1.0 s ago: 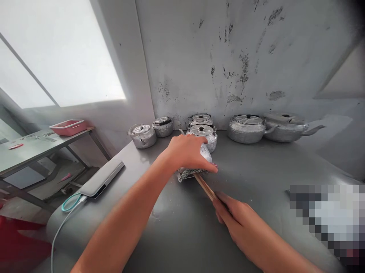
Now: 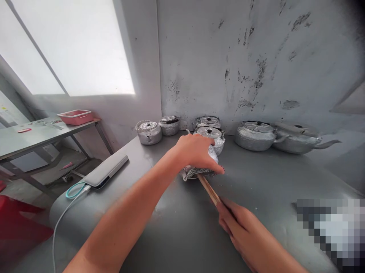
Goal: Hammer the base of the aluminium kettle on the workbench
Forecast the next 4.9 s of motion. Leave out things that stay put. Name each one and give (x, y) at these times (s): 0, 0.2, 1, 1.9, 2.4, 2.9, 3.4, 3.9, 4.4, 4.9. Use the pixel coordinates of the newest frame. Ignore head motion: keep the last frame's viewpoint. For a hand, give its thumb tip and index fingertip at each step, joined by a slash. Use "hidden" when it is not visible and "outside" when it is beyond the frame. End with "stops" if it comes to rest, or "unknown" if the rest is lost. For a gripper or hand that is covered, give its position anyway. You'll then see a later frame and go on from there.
lidless aluminium kettle: (199, 163) (199, 163) (199, 163) (199, 163) (200, 162) (201, 165) (200, 164) (193, 158) stops
left hand: (225, 172)/(215, 145) (225, 172)/(216, 145) (225, 172)/(215, 146) (226, 171)/(215, 144) (227, 171)/(214, 144) (230, 174)/(216, 147) (228, 173)/(216, 145) (212, 155)/(204, 139) (215, 158)/(205, 139) (222, 165)/(209, 141)
right hand: (218, 202)/(220, 221) (218, 203)/(221, 222) (219, 201)/(223, 221) (220, 198)/(229, 221) (220, 201)/(226, 220) (218, 202)/(225, 223) (219, 203)/(227, 225) (218, 202)/(224, 221) stops

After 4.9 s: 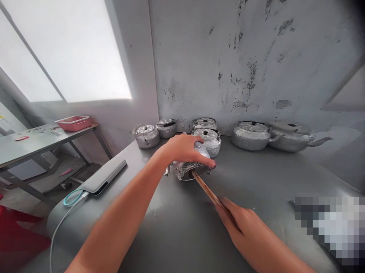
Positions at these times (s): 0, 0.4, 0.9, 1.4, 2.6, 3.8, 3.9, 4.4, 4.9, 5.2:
lidless aluminium kettle: (191, 163) (194, 166) (198, 168) stops
wooden-handled hammer: (216, 201) (216, 202) (219, 207) (220, 207) (220, 208) (221, 210) (220, 211) (220, 210) (221, 211) (224, 210)
left hand: (216, 167)/(205, 143) (221, 173)/(210, 146) (226, 179)/(213, 149) (227, 179)/(214, 150) (225, 178)/(213, 150) (225, 178)/(215, 152) (226, 178)/(217, 154) (221, 182)/(218, 157) (217, 178)/(219, 158) (219, 178)/(219, 158)
right hand: (218, 205)/(221, 223) (217, 204)/(220, 223) (217, 204)/(222, 226) (218, 201)/(222, 223) (218, 200)/(222, 222) (219, 209)/(219, 223) (218, 209)/(220, 225) (219, 209)/(220, 227) (218, 201)/(220, 222) (221, 201)/(217, 215)

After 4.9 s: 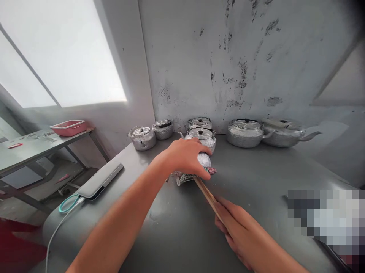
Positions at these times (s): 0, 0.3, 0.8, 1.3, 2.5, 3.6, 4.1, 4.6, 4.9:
right hand: (213, 199)/(216, 220) (216, 199)/(213, 213) (215, 200)/(211, 208) (215, 199)/(213, 216) (207, 193)/(204, 206) (208, 193)/(207, 213) (207, 194)/(207, 214) (208, 192)/(208, 212) (207, 195)/(208, 215)

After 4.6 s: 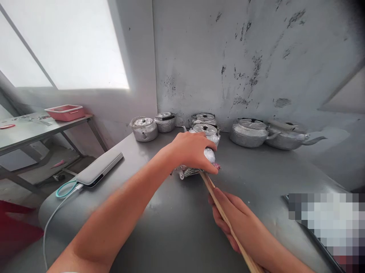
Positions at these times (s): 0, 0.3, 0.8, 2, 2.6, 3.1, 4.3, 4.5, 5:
wooden-handled hammer: (221, 209) (218, 209) (216, 208) (214, 202) (216, 200) (215, 199) (217, 202) stops
right hand: (212, 188)/(210, 207) (211, 190)/(209, 210) (211, 191)/(210, 211) (212, 200)/(202, 176) (213, 198)/(203, 178) (212, 199)/(202, 180) (212, 196)/(211, 209) stops

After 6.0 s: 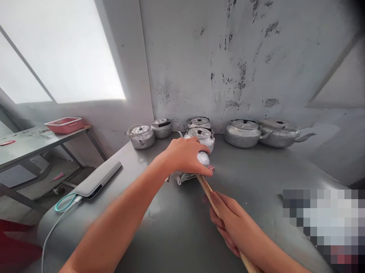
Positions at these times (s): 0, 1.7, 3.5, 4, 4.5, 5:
lidless aluminium kettle: (192, 166) (187, 162) hidden (181, 179) (182, 175) (183, 175)
wooden-handled hammer: (218, 210) (215, 202) (227, 190) stops
left hand: (214, 173)/(210, 155) (209, 166)/(205, 150) unknown
right hand: (209, 193)/(205, 203) (210, 195)/(209, 206) (214, 182)/(214, 189) (215, 181)/(217, 192) stops

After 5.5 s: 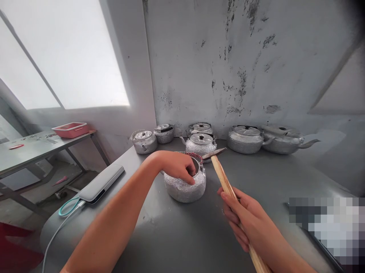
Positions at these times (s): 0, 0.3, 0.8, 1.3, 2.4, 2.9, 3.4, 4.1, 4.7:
left hand: (194, 183)/(184, 179) (195, 183)/(185, 181) (194, 182)/(184, 179) (197, 182)/(185, 180) (195, 183)/(184, 180) (195, 183)/(184, 180) (195, 183)/(185, 179) (200, 179)/(187, 176) (200, 180)/(188, 179)
right hand: (219, 188)/(220, 199) (218, 189)/(220, 198) (218, 189)/(219, 197) (218, 189)/(221, 200) (218, 192)/(221, 202) (217, 193)/(223, 206) (217, 192)/(223, 207) (218, 191)/(226, 208) (218, 193)/(226, 207)

